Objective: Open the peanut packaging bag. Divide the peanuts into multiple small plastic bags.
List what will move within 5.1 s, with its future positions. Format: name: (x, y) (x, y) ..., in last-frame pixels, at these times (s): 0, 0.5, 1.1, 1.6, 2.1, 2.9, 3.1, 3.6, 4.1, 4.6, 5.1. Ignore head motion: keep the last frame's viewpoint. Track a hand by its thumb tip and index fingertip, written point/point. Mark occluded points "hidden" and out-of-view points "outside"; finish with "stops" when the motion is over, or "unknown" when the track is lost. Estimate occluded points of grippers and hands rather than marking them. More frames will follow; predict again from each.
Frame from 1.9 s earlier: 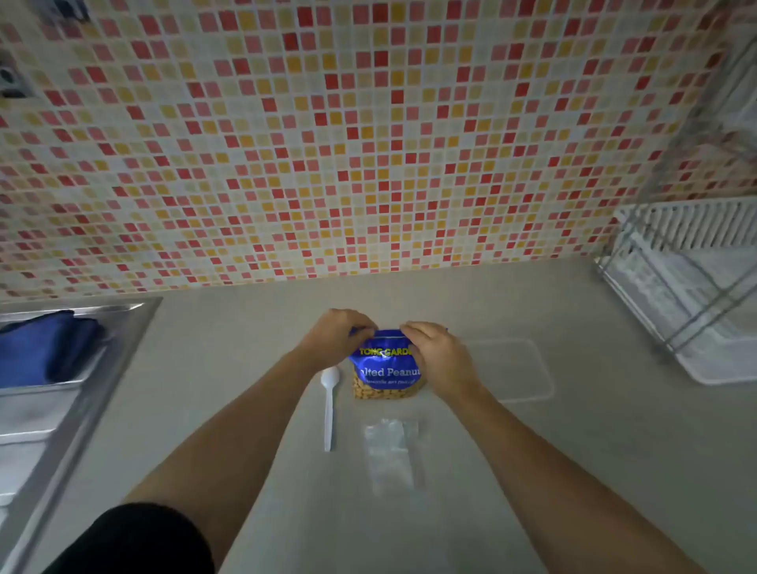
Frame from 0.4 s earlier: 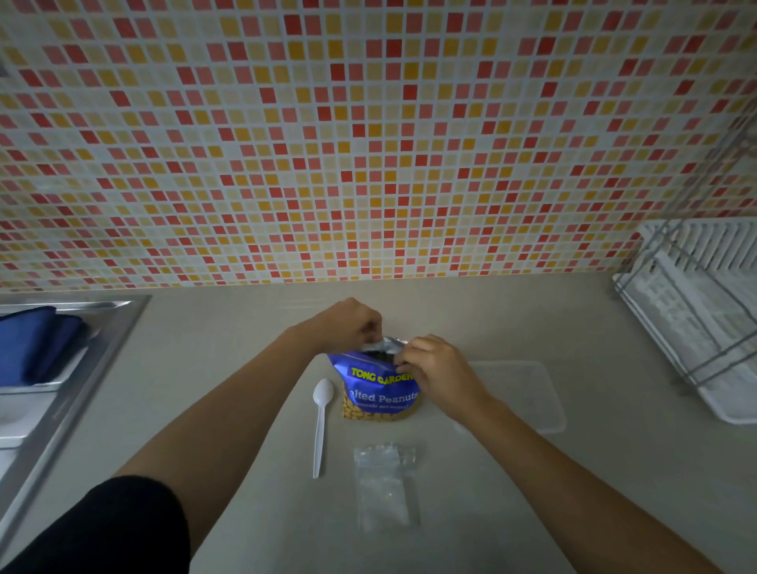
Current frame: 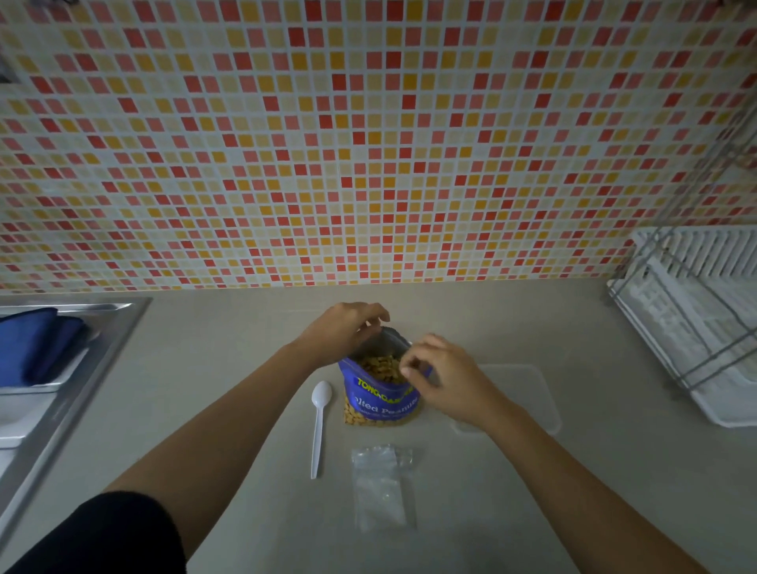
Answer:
white plastic spoon: (318, 426) (318, 426) (318, 412) (329, 306) (372, 349) (360, 351) stops
small clear zip bag: hidden hidden hidden hidden hidden (389, 484) (389, 487) (404, 430) (407, 402) (420, 385) (418, 392)
left hand: (378, 326)/(380, 326) (361, 359)/(375, 340) (314, 441)/(304, 439) (303, 324)/(303, 311) (367, 318)/(361, 322) (373, 474)/(368, 452) (374, 470)/(372, 459) (369, 414)/(378, 419) (366, 392)/(373, 399) (379, 371)/(389, 375) (393, 377)/(399, 382)
right hand: (408, 370)/(403, 371) (411, 373)/(412, 341) (407, 372)/(415, 341) (405, 372)/(413, 337) (408, 372)/(413, 337) (411, 497)/(429, 446) (416, 510)/(429, 448) (416, 428)/(428, 407) (427, 407)/(446, 350) (400, 415)/(423, 344) (391, 416)/(402, 356)

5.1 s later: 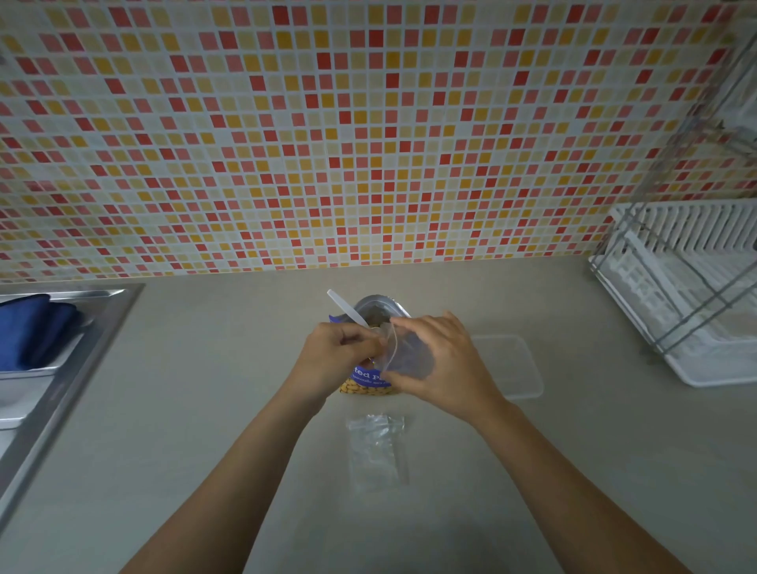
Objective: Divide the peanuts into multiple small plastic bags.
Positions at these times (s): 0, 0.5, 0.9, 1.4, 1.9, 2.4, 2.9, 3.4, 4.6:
white plastic spoon: (349, 310) (357, 316) (351, 305) (350, 327) (354, 322) (342, 285) (368, 278) (365, 322) (343, 278)
small clear zip bag: (406, 353) (424, 344) (426, 344) (430, 343) (434, 334) (403, 316) (403, 313) (425, 331) (401, 314)
left hand: (381, 341)/(388, 345) (345, 285)/(341, 295) (342, 279)/(338, 297) (332, 306)/(343, 320) (312, 305)/(325, 313) (303, 259)/(316, 266) (350, 250)/(357, 259) (358, 294)/(352, 314) (313, 244)/(323, 257)
right hand: (380, 374)/(390, 321) (396, 361)/(406, 326) (400, 359)/(410, 326) (404, 357)/(416, 323) (408, 350)/(422, 312) (379, 333)/(395, 297) (379, 315)/(396, 289) (401, 334)/(416, 313) (376, 326)/(393, 295)

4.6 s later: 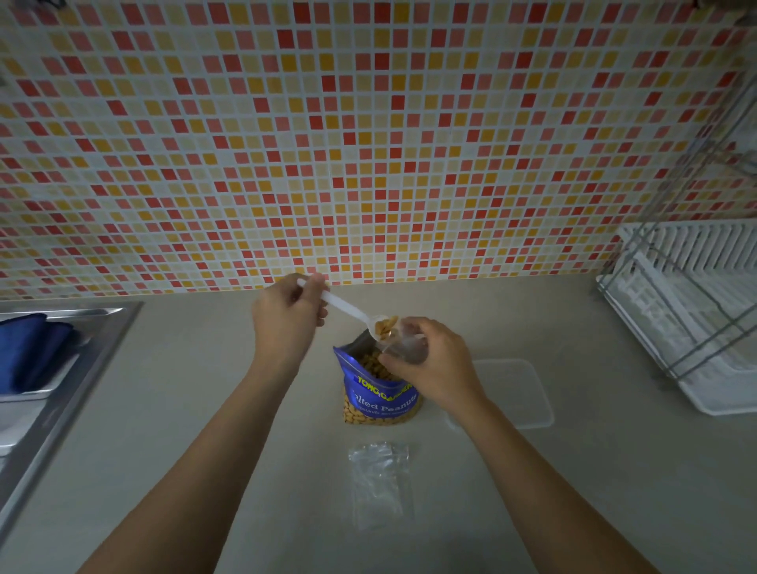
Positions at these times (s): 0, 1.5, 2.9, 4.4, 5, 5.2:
white plastic spoon: (348, 308) (357, 357) stops
small clear zip bag: (407, 343) (584, 505) (572, 528) stops
small clear zip bag: hidden hidden (389, 483) (436, 457) (435, 412) (430, 408)
left hand: (316, 272)/(327, 285) (543, 496)/(547, 513) (371, 470)/(367, 458) (395, 433)/(411, 424) (398, 408)/(406, 405) (391, 399)/(401, 387)
right hand: (381, 357)/(398, 322) (557, 487)/(552, 480) (427, 528)/(437, 480) (438, 445)/(434, 443) (440, 429)/(440, 392) (451, 406)/(452, 365)

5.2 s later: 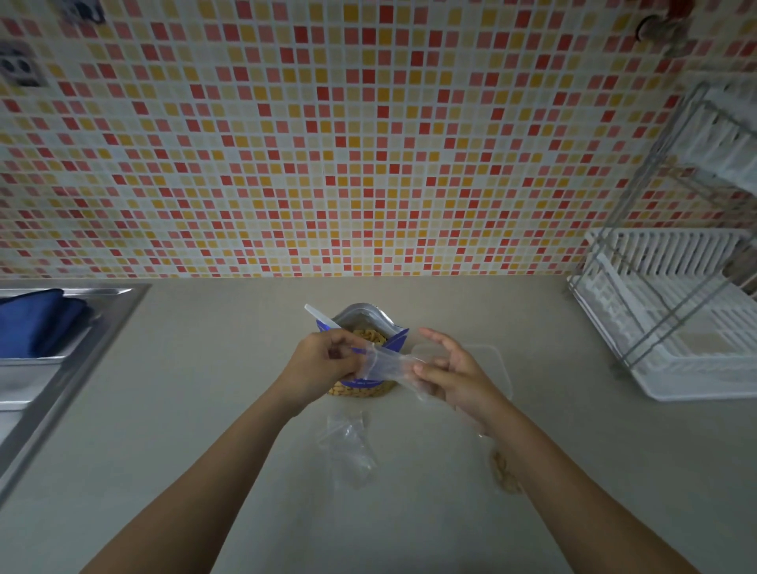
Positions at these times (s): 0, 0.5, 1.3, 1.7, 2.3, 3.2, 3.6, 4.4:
white plastic spoon: (328, 321) (328, 321) (328, 321) (352, 320) (344, 326) (323, 292) (348, 272) (350, 325)
small clear zip bag: (393, 368) (383, 355) (400, 348) (398, 343) (399, 345) (382, 322) (379, 313) (401, 334)
left hand: (361, 359)/(369, 349) (354, 349)/(365, 347) (320, 296)/(298, 301) (338, 294)/(335, 310) (323, 305)/(333, 321) (287, 263)/(297, 271) (337, 237)/(333, 255) (326, 298)/(336, 314)
right hand: (411, 366)/(414, 333) (359, 381)/(374, 320) (375, 358)/(392, 322) (375, 351)/(388, 327) (375, 355)/(388, 326) (359, 336)/(375, 304) (355, 316)/(372, 294) (378, 339)/(391, 318)

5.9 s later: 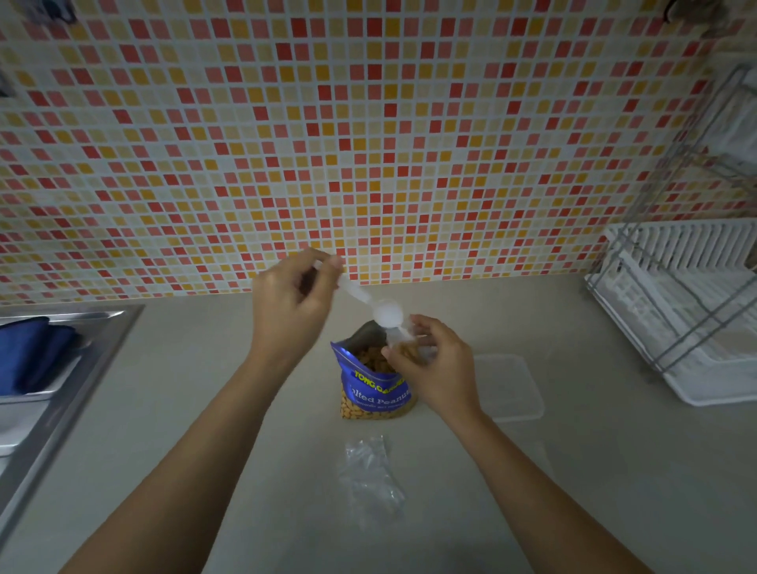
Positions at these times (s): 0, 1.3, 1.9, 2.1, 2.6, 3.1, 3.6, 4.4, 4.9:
white plastic spoon: (358, 291) (349, 346) stops
small clear zip bag: (408, 340) (524, 498) (547, 495) (535, 495) (504, 495) stops
small clear zip bag: hidden hidden hidden hidden (380, 471) (372, 485) (407, 475) (390, 440) (393, 407)
stack of small clear zip bags: (371, 479) (371, 479) (371, 479) (371, 479) (372, 484) (366, 497) (350, 482) (348, 488) (348, 488)
left hand: (330, 255)/(334, 271) (493, 490)/(481, 484) (513, 501)/(496, 469) (434, 480)/(425, 458) (369, 491)/(359, 471) (368, 472)/(361, 456) (350, 473)/(335, 449) (358, 425)/(355, 403) (357, 398)/(354, 367)
right hand: (386, 349)/(408, 321) (543, 466)/(537, 461) (545, 495)/(537, 469) (481, 484)/(471, 459) (380, 470)/(394, 455) (381, 469)/(385, 465) (411, 441)/(408, 444) (406, 444)/(408, 407) (366, 448)/(382, 368)

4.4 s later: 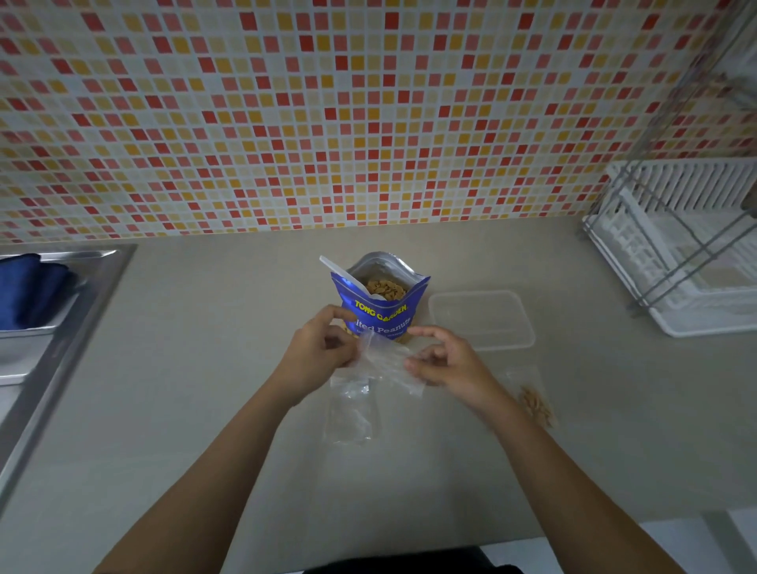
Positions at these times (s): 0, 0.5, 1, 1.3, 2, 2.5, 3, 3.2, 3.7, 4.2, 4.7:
white plastic spoon: (348, 277) (348, 277) (341, 272) (369, 280) (364, 283) (337, 269) (333, 250) (334, 267) (335, 246) (333, 195) (367, 283)
small clear zip bag: (390, 360) (394, 327) (409, 308) (416, 292) (419, 292) (414, 276) (400, 271) (401, 274) (397, 270) (418, 257) (428, 286)
left hand: (360, 346)/(357, 326) (359, 319)/(356, 289) (340, 262)/(315, 255) (358, 259)/(358, 267) (338, 259)/(351, 269) (295, 242)/(304, 248) (295, 216)/(305, 221) (298, 234)/(308, 240) (296, 213)/(304, 218) (310, 160)/(318, 168) (343, 255)/(357, 271)
right hand: (405, 363)/(407, 330) (369, 361)/(383, 291) (385, 319)/(398, 281) (394, 302)/(409, 273) (399, 306)/(409, 277) (394, 291)/(408, 257) (376, 288)/(389, 258) (382, 290)/(395, 260) (376, 286)/(389, 256) (393, 254)/(414, 230) (404, 291)/(420, 272)

